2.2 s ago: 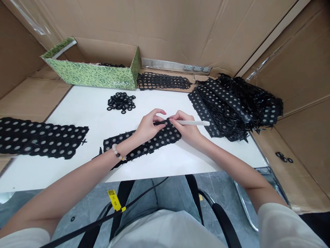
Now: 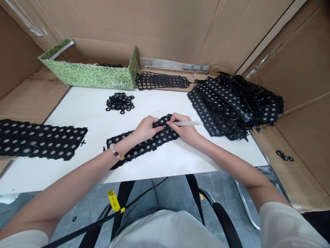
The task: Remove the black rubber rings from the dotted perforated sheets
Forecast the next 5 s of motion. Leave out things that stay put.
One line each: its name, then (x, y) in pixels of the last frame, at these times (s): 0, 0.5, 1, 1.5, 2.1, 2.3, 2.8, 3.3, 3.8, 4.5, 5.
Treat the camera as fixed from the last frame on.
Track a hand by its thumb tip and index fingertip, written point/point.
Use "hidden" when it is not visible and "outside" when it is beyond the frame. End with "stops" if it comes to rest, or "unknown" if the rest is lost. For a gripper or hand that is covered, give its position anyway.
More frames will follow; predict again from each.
white pen-shaped tool: (185, 123) (184, 122) (190, 118) (191, 119) (190, 120) (187, 124) (189, 119) (190, 119) (189, 121) (186, 123) (192, 113)
left hand: (164, 127)/(159, 131) (166, 128)/(160, 130) (165, 129)/(160, 126) (166, 131)/(158, 131) (166, 130)/(160, 130) (166, 129)/(160, 130) (165, 128)/(160, 128) (165, 130)/(161, 127) (166, 129)/(163, 126) (165, 128)/(162, 116) (162, 124)/(158, 124)
right hand: (167, 122)/(173, 126) (167, 120)/(174, 125) (169, 119)/(176, 123) (169, 121)/(176, 126) (169, 122)/(175, 126) (167, 123)/(173, 126) (168, 121)/(174, 124) (168, 121)/(174, 125) (168, 123)/(174, 126) (167, 122)/(173, 125) (171, 117)/(179, 120)

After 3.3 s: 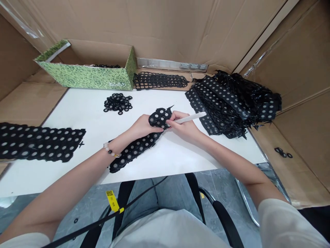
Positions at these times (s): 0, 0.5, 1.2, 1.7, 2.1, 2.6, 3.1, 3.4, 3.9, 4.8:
left hand: (164, 130)/(159, 127) (164, 129)/(161, 125) (164, 127)/(160, 116) (160, 123)/(156, 124) (159, 123)/(155, 123) (164, 127)/(158, 128) (159, 119)/(154, 114) (162, 126)/(159, 121) stops

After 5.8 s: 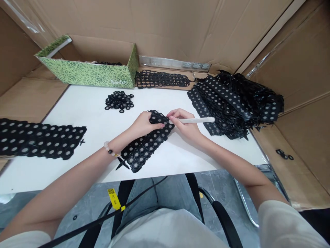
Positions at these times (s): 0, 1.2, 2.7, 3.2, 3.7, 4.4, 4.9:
white pen-shaped tool: (193, 121) (186, 128) (190, 122) (200, 115) (198, 118) (191, 125) (193, 121)
left hand: (165, 126)/(161, 125) (166, 126)/(161, 127) (166, 124)/(163, 127) (167, 123)/(163, 125) (167, 123)/(168, 123) (165, 123)/(165, 124) (165, 123)/(164, 123)

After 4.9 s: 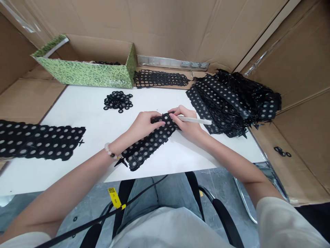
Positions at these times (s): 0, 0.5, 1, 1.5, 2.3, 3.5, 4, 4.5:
white pen-shaped tool: (192, 120) (193, 119) (190, 122) (191, 118) (189, 123) (184, 124) (190, 118) (187, 119)
left hand: (164, 122)/(163, 122) (165, 123)/(162, 127) (166, 124)/(163, 128) (165, 126)/(160, 130) (167, 125)/(163, 129) (164, 124)/(160, 127) (165, 123)/(159, 126) (167, 130)/(164, 122)
right hand: (170, 115)/(175, 120) (169, 118)/(175, 122) (168, 119)/(172, 123) (170, 118)/(177, 123) (169, 118)/(174, 124) (167, 120)/(172, 124) (170, 117)/(175, 122) (167, 121)/(173, 126)

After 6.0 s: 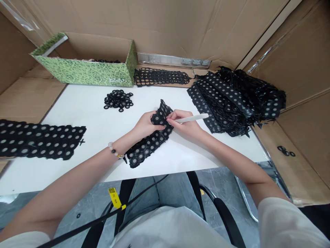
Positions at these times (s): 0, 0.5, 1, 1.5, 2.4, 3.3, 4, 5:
black perforated rubber sheet: (153, 137) (153, 136) (152, 128) (150, 131) (154, 134) (154, 134) (152, 130) (156, 131)
white pen-shaped tool: (189, 118) (190, 121) (190, 110) (192, 111) (195, 117) (187, 124) (190, 113) (193, 118)
left hand: (167, 128)/(165, 119) (167, 125)/(162, 116) (163, 117)/(154, 108) (166, 121)/(162, 113) (166, 126)/(164, 118) (167, 126)/(165, 115) (163, 121)/(161, 115) (166, 124)/(163, 114)
right hand: (167, 120)/(173, 124) (168, 118)/(173, 124) (173, 112)/(180, 117) (175, 108)/(181, 116) (169, 116)/(176, 121) (167, 119)/(171, 124) (168, 116)/(176, 121) (169, 117)/(176, 121)

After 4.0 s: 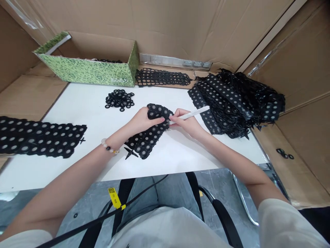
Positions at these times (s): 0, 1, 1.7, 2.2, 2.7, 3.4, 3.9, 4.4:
white pen-shaped tool: (191, 114) (194, 119) (191, 123) (192, 119) (199, 109) (196, 118) (190, 121) (195, 118)
left hand: (164, 121)/(162, 116) (167, 125)/(163, 114) (166, 124)/(166, 116) (167, 123)/(163, 114) (164, 122)/(161, 117) (166, 126)/(163, 123) (167, 125)/(165, 125) (165, 118)/(161, 120)
right hand: (169, 116)/(176, 121) (170, 117)/(177, 122) (169, 118)/(175, 123) (170, 115)/(176, 121) (176, 108)/(183, 114) (170, 117)/(177, 122) (169, 119)/(174, 124) (173, 115)/(178, 121)

